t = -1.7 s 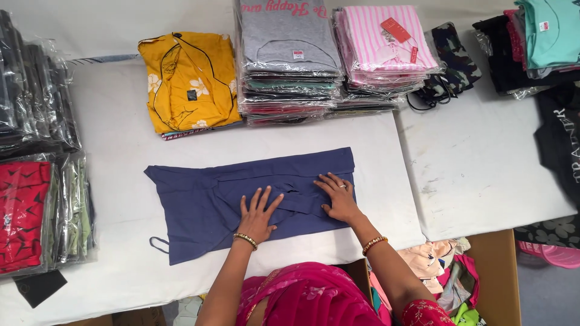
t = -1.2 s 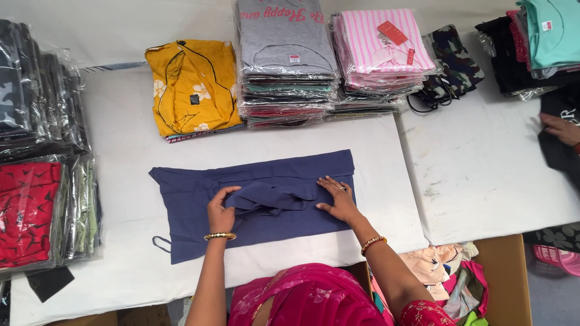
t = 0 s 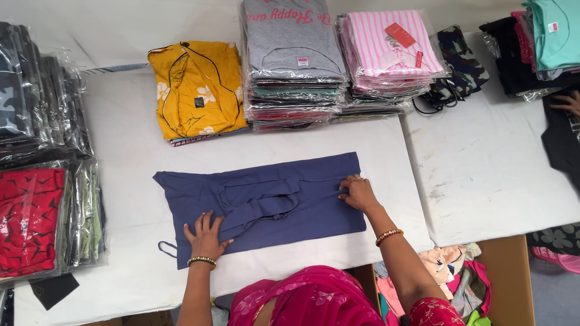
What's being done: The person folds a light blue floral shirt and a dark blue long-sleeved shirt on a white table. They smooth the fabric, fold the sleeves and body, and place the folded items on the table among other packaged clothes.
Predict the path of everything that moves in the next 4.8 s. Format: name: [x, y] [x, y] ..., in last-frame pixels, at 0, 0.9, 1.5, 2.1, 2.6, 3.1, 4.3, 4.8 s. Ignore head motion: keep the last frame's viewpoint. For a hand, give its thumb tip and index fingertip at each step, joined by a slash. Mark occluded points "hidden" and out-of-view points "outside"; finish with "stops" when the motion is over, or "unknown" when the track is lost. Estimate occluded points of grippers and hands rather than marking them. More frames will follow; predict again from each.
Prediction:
dark blue garment: [261, 207] [258, 210] [258, 208] [254, 211] [236, 214] [237, 208] [208, 214] [194, 221]
left hand: [228, 243]/[222, 216] [286, 246]/[291, 227] [291, 253]/[293, 229] [306, 218]/[310, 211] [293, 220]/[274, 203] [287, 237]/[269, 215] [250, 250]/[246, 245] [182, 258]/[184, 258]
right hand: [340, 197]/[343, 190] [347, 205]/[355, 194] [344, 176]/[364, 156] [327, 183]/[339, 168] [296, 209]/[294, 194] [297, 164]/[294, 156] [234, 163]/[227, 166] [162, 187]/[160, 183]

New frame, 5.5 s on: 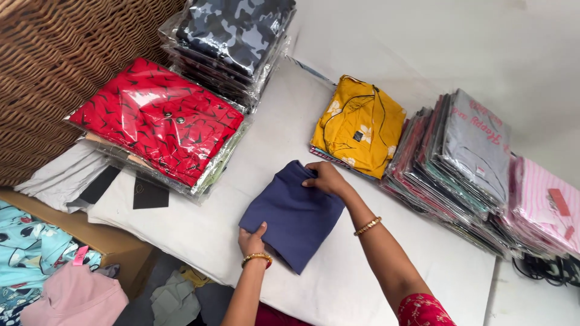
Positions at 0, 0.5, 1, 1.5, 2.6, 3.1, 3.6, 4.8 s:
dark blue garment: [292, 216] [318, 252] [315, 257] [321, 245] [315, 248] [309, 251] [313, 245] [306, 248]
left hand: [265, 224]/[251, 219] [276, 295]/[293, 284] [274, 227]/[265, 215] [287, 206]/[279, 191] [286, 238]/[274, 239] [279, 239]/[263, 227] [331, 254]/[332, 230] [265, 263]/[270, 254]
right hand: [305, 185]/[305, 174] [373, 286]/[366, 281] [347, 226]/[354, 213] [342, 198]/[346, 190] [350, 257]/[350, 254] [344, 267]/[345, 273] [349, 272]/[352, 262] [345, 259]/[344, 252]

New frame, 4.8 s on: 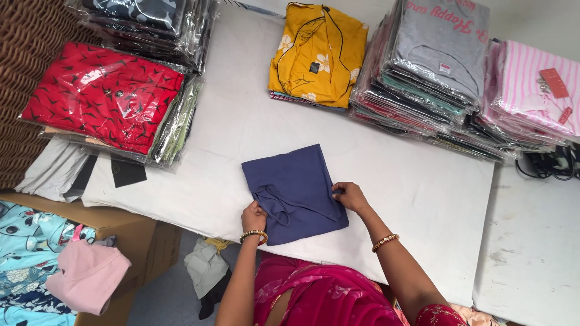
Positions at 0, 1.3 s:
left hand: [260, 216]/[264, 207] [265, 171]/[254, 163]
right hand: [333, 196]/[333, 189] [322, 149]/[326, 137]

